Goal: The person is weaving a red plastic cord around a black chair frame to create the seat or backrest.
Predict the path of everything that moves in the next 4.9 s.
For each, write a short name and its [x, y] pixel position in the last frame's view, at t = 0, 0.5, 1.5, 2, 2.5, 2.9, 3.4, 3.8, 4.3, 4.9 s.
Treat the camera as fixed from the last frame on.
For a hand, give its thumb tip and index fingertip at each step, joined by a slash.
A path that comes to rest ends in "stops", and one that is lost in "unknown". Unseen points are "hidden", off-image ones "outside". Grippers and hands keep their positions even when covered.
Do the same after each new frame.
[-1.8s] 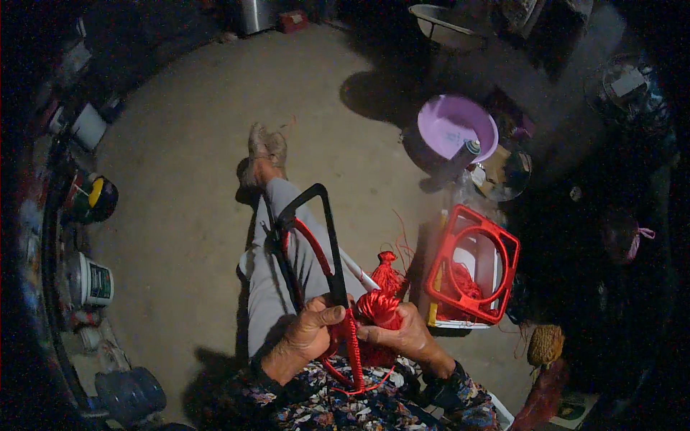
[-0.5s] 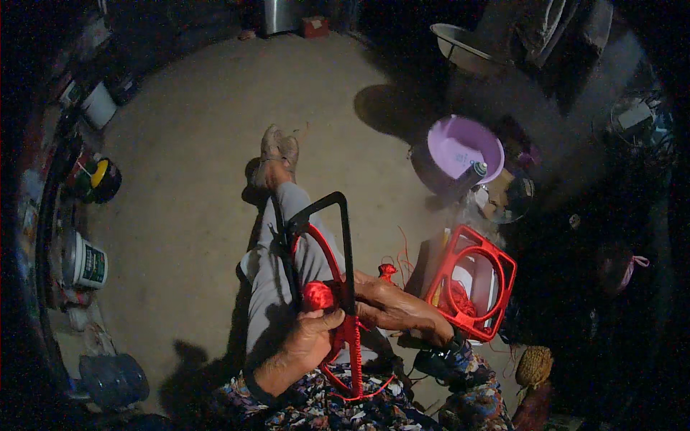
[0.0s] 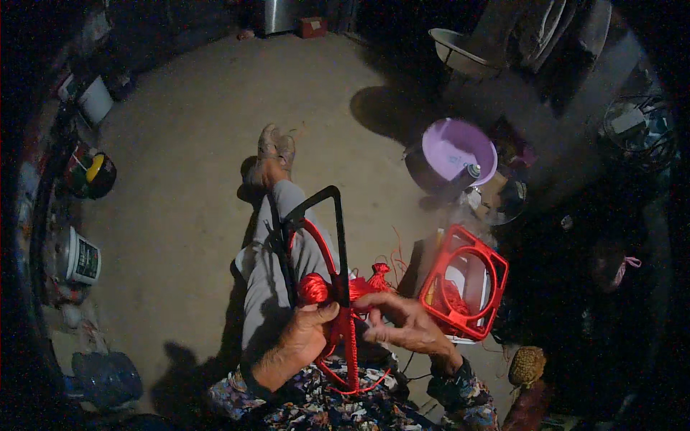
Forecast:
bundle of red cord: [336, 289] [329, 295] [315, 272] [342, 278] [482, 317] [407, 323] [368, 311] [365, 310] [377, 314] [385, 313]
left hand: [336, 303]/[346, 299] [333, 308]/[339, 299] [330, 303]/[334, 288] [314, 293]/[334, 288] [328, 307]/[342, 297] [325, 300]/[338, 294] [313, 299]/[330, 298] [313, 302]/[327, 297] [315, 301]/[325, 300] [314, 302]/[327, 303]
right hand: [369, 327]/[368, 307] [341, 293]/[337, 265] [301, 252]/[309, 229] [332, 288]/[322, 233] [483, 290]/[487, 278] [403, 321]/[399, 305] [353, 312]/[347, 284] [344, 314]/[339, 298] [362, 316]/[364, 313] [369, 308]/[371, 310]

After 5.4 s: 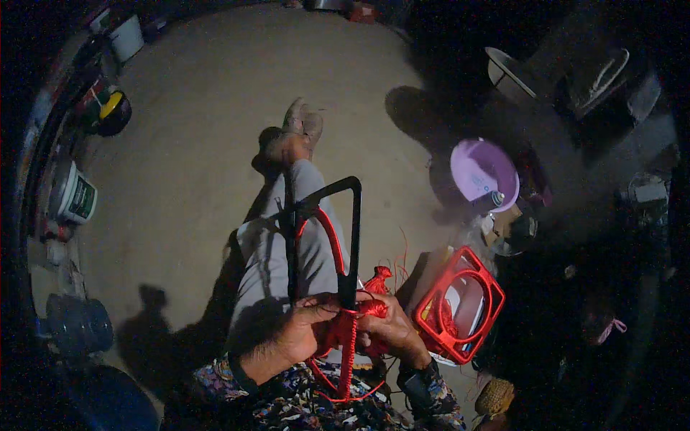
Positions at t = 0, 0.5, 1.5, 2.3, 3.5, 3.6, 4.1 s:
black chair frame partly wrapped in red cord: [323, 282] [324, 284] [321, 288] [268, 281] [284, 280] [288, 278] [293, 275]
bundle of red cord: [369, 321] [415, 376] [393, 344] [329, 322] [263, 271] stops
left hand: [334, 312]/[348, 303] [335, 296]/[355, 297] [342, 306]/[359, 303] [240, 276]/[271, 276] [218, 301]/[253, 299] [198, 288]/[232, 279] [211, 333]/[188, 287]
right hand: [356, 323]/[347, 306] [428, 354]/[429, 356] [381, 336]/[384, 336] [307, 307]/[300, 291] [229, 237]/[232, 242] [237, 230]/[238, 238] [236, 231]/[243, 241]

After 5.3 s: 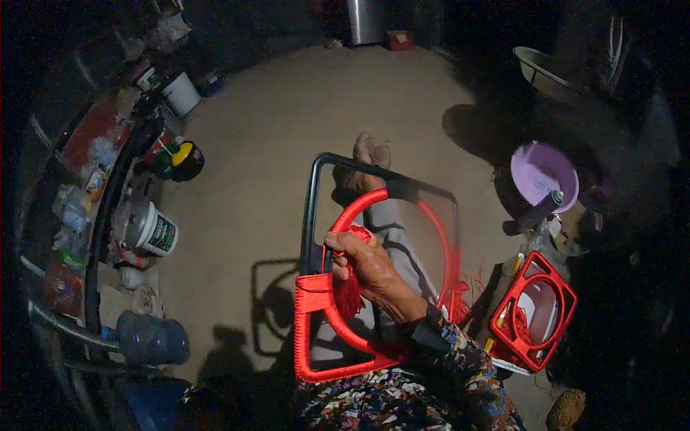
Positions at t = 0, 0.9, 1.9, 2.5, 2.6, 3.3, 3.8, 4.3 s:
black chair frame partly wrapped in red cord: [383, 275] [389, 270] [310, 260] [352, 267] [339, 268] [361, 278] [371, 277] [353, 283]
bundle of red cord: [350, 269] [363, 268] [329, 273] [439, 284] [442, 294] [447, 302] [447, 297] [445, 337]
left hand: [268, 290]/[269, 275] [255, 308]/[270, 290] [250, 329]/[292, 286] [413, 317]/[411, 307] [417, 303]/[415, 299] [420, 327]/[417, 322] [420, 306]/[420, 307] [408, 312]/[412, 309]
right hand: [333, 236]/[337, 245] [344, 238]/[350, 244] [293, 244]/[294, 242] [426, 258]/[411, 253] [442, 266]/[427, 263] [436, 282]/[430, 281] [428, 285]/[429, 287] [434, 318]/[419, 308]

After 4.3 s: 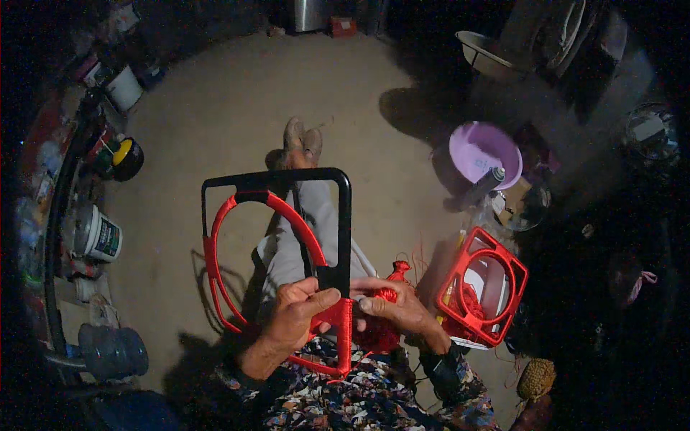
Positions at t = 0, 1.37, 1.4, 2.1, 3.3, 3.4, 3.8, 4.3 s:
black chair frame partly wrapped in red cord: [276, 267] [281, 281] [281, 281] [289, 285] [261, 271] [255, 274] [256, 275] [261, 275]
bundle of red cord: [381, 319] [377, 322] [379, 322] [383, 326] [384, 316] [362, 313] [387, 303] [363, 312]
left hand: [337, 294]/[342, 291] [324, 304]/[325, 305] [325, 304]/[326, 305] [348, 304]/[347, 308] [324, 288]/[324, 290] [322, 293]/[321, 294] [317, 299]/[321, 302] [319, 304]/[323, 300]
right hand: [365, 300]/[349, 290] [384, 286]/[381, 296] [386, 285]/[383, 295] [375, 302]/[377, 310] [406, 268]/[403, 264] [366, 293]/[373, 277] [399, 286]/[397, 281] [345, 314]/[352, 317]

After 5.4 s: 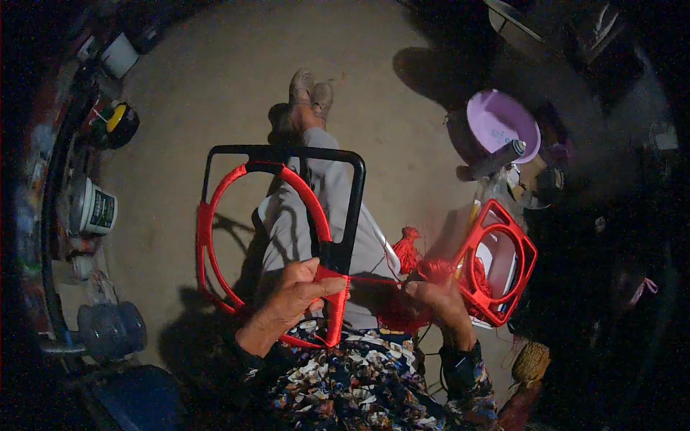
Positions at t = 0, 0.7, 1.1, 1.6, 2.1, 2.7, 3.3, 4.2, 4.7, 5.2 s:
black chair frame partly wrapped in red cord: [275, 244] [340, 200] [303, 206] [321, 197] [280, 192] [287, 202] [311, 222] [325, 231] stops
bundle of red cord: [418, 293] [473, 258] [417, 239] [418, 228] [406, 230] [415, 239] [402, 244] [408, 263] [412, 264] [422, 274]
left hand: [345, 284]/[340, 279] [349, 229]/[361, 206] [288, 226]/[312, 212] [314, 216]/[333, 207] [243, 231]/[278, 206] [240, 227]/[278, 211] [297, 219]/[307, 212] [328, 241]/[338, 235] [332, 252]/[342, 248] [325, 250]/[340, 253]
right hand: [412, 289]/[413, 280] [472, 260]/[483, 244] [400, 228]/[407, 235] [408, 212]/[409, 220] [379, 226]/[396, 234] [378, 241]/[389, 236] [374, 245]/[388, 246] [408, 246]/[407, 251] [418, 245]/[407, 251] [410, 280]/[411, 271]

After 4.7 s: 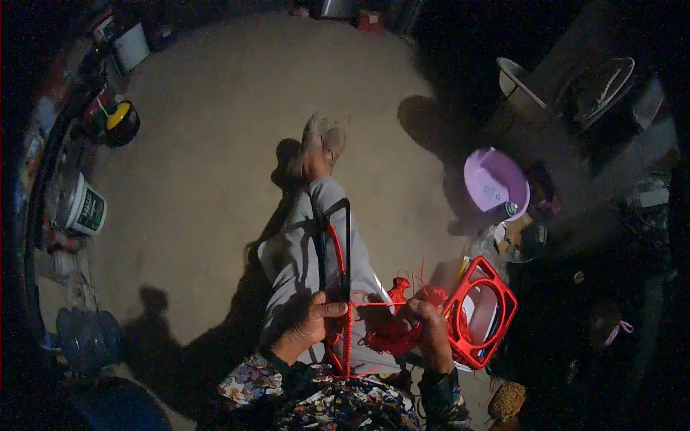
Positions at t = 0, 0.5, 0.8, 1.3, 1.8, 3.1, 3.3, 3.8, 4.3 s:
black chair frame partly wrapped in red cord: [340, 291] [340, 291] [336, 293] [327, 300] stops
bundle of red cord: [412, 320] [419, 327] [419, 329] [428, 304] [428, 292] [330, 281] [335, 262] [295, 245] [311, 260]
left hand: [343, 308]/[349, 302] [339, 308]/[349, 309] [336, 310]/[346, 307] [312, 318]/[309, 305] [339, 319]/[339, 297] [336, 290]/[317, 264] [323, 260]/[313, 243] [243, 266]/[252, 257] [312, 296]/[315, 282]
right hand: [418, 304]/[407, 308] [408, 333]/[409, 325] [420, 321]/[413, 332] [428, 293]/[422, 302] [422, 275]/[422, 282] [348, 275]/[338, 254] [367, 305]/[374, 291] [341, 307]/[336, 299] [332, 309]/[324, 288]

